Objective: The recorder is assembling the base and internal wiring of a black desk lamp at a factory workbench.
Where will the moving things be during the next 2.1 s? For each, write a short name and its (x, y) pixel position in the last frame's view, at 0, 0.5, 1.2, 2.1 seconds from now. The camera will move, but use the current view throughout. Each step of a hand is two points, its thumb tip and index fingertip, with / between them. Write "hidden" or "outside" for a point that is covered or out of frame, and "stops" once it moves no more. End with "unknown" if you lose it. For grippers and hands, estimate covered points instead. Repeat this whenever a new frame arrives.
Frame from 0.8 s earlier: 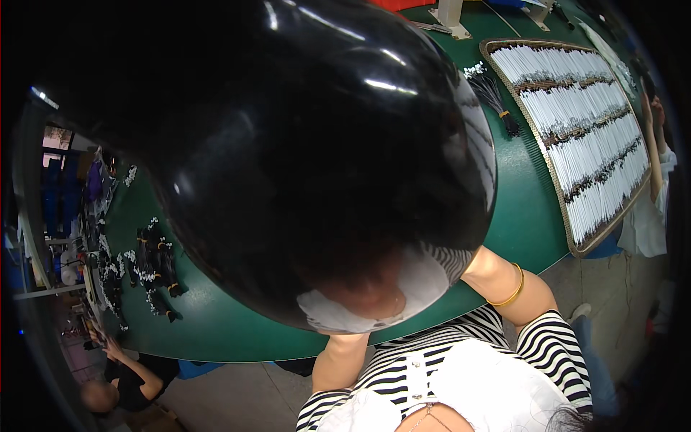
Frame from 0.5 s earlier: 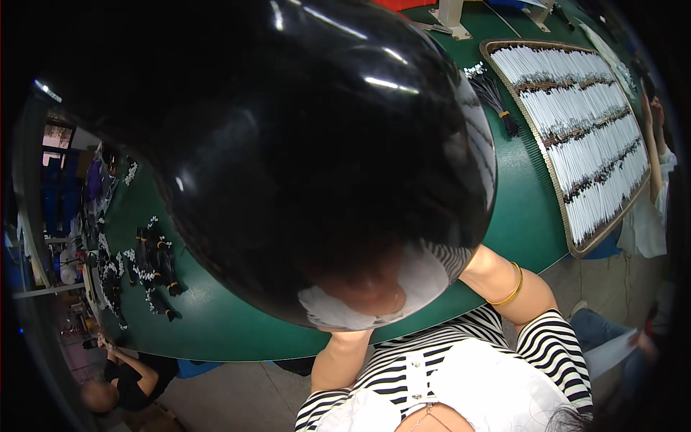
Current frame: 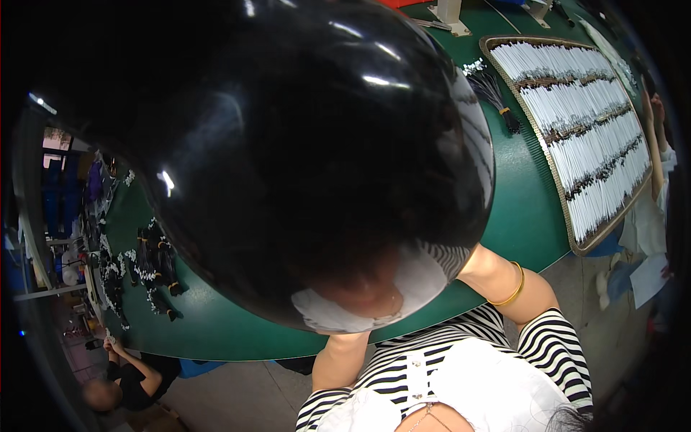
left hand: (364, 254)/(354, 241) (372, 255)/(361, 237) (371, 250)/(357, 235) (377, 251)/(368, 238)
right hand: (388, 247)/(375, 239) (393, 230)/(386, 217) (393, 248)/(381, 226) (400, 244)/(383, 220)

